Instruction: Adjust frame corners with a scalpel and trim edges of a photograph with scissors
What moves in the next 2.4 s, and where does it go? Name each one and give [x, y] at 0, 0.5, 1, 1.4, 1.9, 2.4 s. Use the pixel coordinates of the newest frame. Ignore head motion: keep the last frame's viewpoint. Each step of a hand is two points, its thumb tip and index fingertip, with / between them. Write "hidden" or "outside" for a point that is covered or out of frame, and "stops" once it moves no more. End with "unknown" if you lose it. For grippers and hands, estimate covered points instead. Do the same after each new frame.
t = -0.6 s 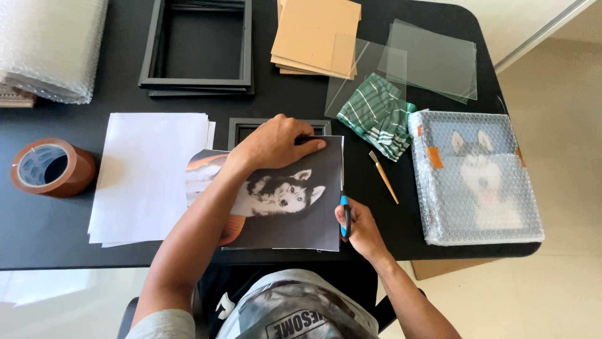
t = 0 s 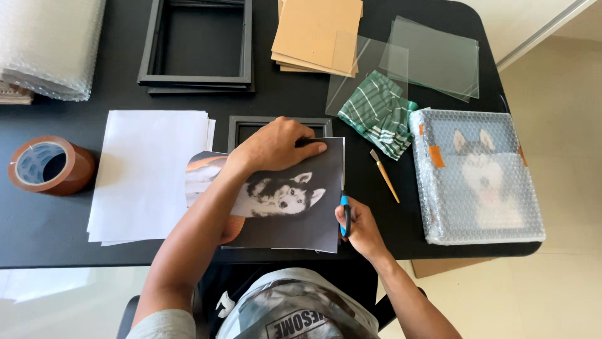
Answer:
husky puppy photograph: [269, 196] [269, 198] [271, 202] [271, 202] [254, 188] [244, 162]
blue-handled scissors: [344, 200] [344, 200] [347, 200] [348, 201] [359, 180] [371, 175]
left hand: [321, 146]/[306, 155] [321, 150]/[304, 159] [324, 155]/[308, 164] [323, 159]/[308, 167] [294, 132]/[283, 142] [270, 103]/[260, 114]
right hand: [335, 206]/[340, 221] [334, 208]/[340, 224] [337, 208]/[341, 222] [336, 210]/[340, 223] [352, 191]/[357, 200] [368, 169]/[377, 163]

